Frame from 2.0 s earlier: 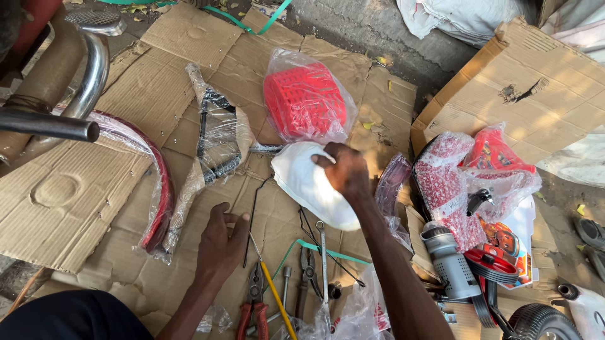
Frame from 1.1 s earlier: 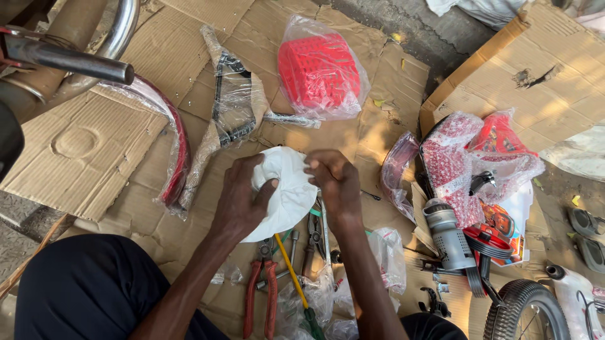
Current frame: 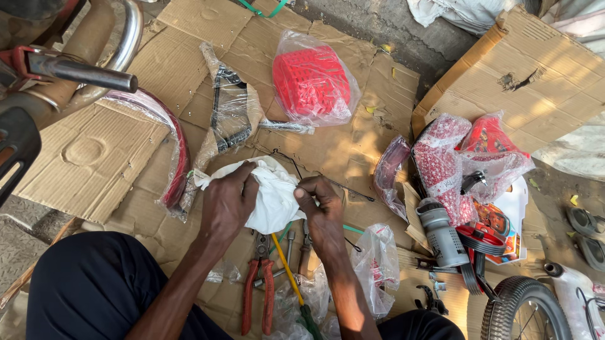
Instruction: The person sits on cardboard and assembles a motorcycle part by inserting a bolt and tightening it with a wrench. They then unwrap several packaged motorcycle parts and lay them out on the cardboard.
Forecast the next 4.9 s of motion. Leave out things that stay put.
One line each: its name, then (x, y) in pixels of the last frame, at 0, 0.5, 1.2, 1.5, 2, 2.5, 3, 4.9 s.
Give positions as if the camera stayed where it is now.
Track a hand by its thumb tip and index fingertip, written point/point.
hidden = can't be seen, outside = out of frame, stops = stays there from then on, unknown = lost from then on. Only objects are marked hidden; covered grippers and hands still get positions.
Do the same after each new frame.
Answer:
white plastic bag: (268, 195) (267, 185) (274, 187) (290, 168) (270, 177) (332, 225) (340, 176) (263, 91)
left hand: (252, 178)/(255, 165) (266, 169)/(262, 163) (275, 176)/(270, 166) (280, 159)/(269, 152) (227, 123)/(237, 127) (318, 125)/(327, 130) (229, 153)/(235, 161) (210, 39)/outside
right hand: (293, 190)/(297, 192) (281, 188)/(282, 179) (301, 175)/(308, 164) (332, 155)/(342, 145) (336, 174)/(339, 168) (339, 204)/(327, 196) (378, 149)/(399, 127) (368, 231)/(382, 195)

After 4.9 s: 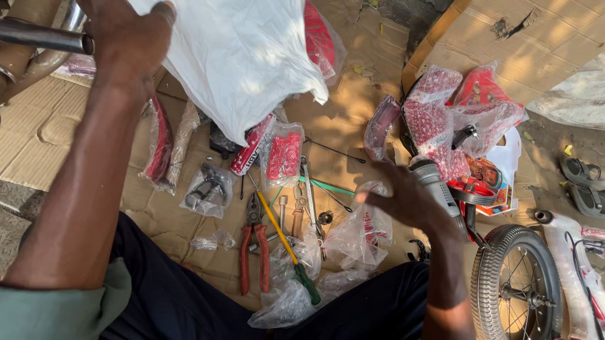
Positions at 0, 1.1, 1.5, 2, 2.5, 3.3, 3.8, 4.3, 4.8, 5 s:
white plastic bag: (241, 57) (220, 86) (221, 85) (220, 87) (219, 75) (177, 101) (164, 93) (171, 90) (144, 81) (121, 82)
bunch of clear plastic wrappers with red print: (354, 241) (351, 266) (335, 266) (373, 231) (281, 226) (196, 109) (189, 95) (201, 93) hidden hidden
crumpled clear plastic wrap: (286, 300) (286, 300) (286, 300) (286, 300) (286, 300) (286, 300) (342, 285) (302, 164) (210, 100) (192, 112)
yellow screwdriver with green handle: (285, 243) (313, 224) (312, 226) (317, 208) (319, 197) (323, 172) stops
left hand: outside (181, 104)/(173, 73) (188, 114)/(177, 80) (190, 110)/(178, 80) (214, 145)/(233, 98) (159, 110)/(131, 52) (160, 106)/(129, 54) (177, 112)/(161, 60) (180, 139)/(185, 85) (160, 127)/(159, 75)
right hand: (360, 200)/(374, 164) (372, 259)/(359, 244) (339, 296)/(357, 259) (413, 238)/(405, 219) (391, 176)/(404, 149) (263, 158)/(264, 155) (347, 295)/(349, 288) (422, 115)/(405, 111) (198, 144)/(190, 111) (185, 131)/(182, 117)

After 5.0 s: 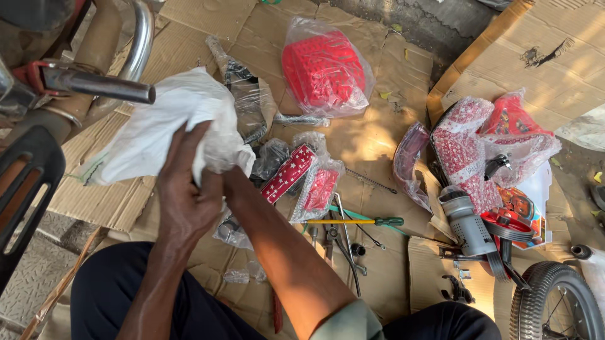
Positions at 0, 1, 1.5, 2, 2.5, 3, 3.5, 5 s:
white plastic bag: (170, 127) (176, 118) (193, 119) (166, 117) (150, 115) (143, 117) (160, 127) (160, 127)
bunch of clear plastic wrappers with red print: hidden (199, 127) (200, 126) (205, 127) (191, 121) (174, 126) (180, 136) (180, 136)
crumpled clear plastic wrap: (222, 142) (196, 115) (206, 110) (198, 111) (173, 112) (150, 116) stops
red pad with white stars: (287, 174) (298, 193) (528, 261) (499, 313) (486, 297) stops
packet of red handlebar grips: (320, 191) (320, 191) (320, 191) (320, 191) (318, 173) (361, 218) (357, 213) (357, 213)
clear packet of black parts: (271, 157) (271, 157) (271, 157) (271, 157) (271, 157) (271, 157) (278, 197) (267, 187)
black pedal: hidden hidden hidden hidden hidden hidden (292, 181) (288, 144)
left hand: (204, 168)/(206, 119) (215, 151)/(173, 113) (217, 153)/(183, 122) (216, 152)/(179, 114) (206, 147)/(158, 121) (195, 136)/(131, 123) (191, 133)/(119, 124) (250, 155)/(240, 160)
right hand: (213, 160)/(210, 145) (307, 199)/(318, 166) (535, 286)/(551, 290) (505, 336)/outside (298, 190)/(328, 163) (297, 206)/(327, 173) (288, 208)/(291, 199) (274, 153)/(299, 124)

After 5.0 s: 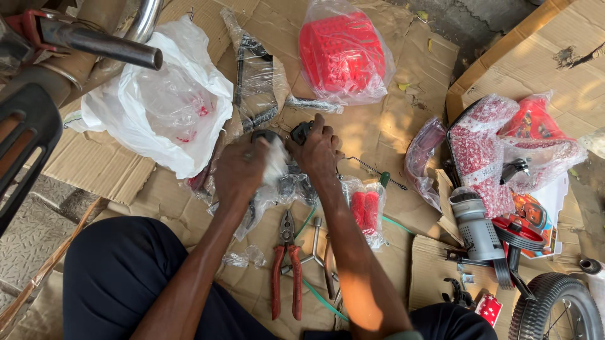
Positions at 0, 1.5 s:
clear packet of black parts: (279, 175) (302, 180)
black pedal: (266, 140) (423, 211)
black pedal: (303, 133) (426, 207)
left hand: (264, 140)/(253, 144) (293, 197)/(285, 194)
right hand: (288, 141)/(316, 113) (409, 221)/(440, 194)

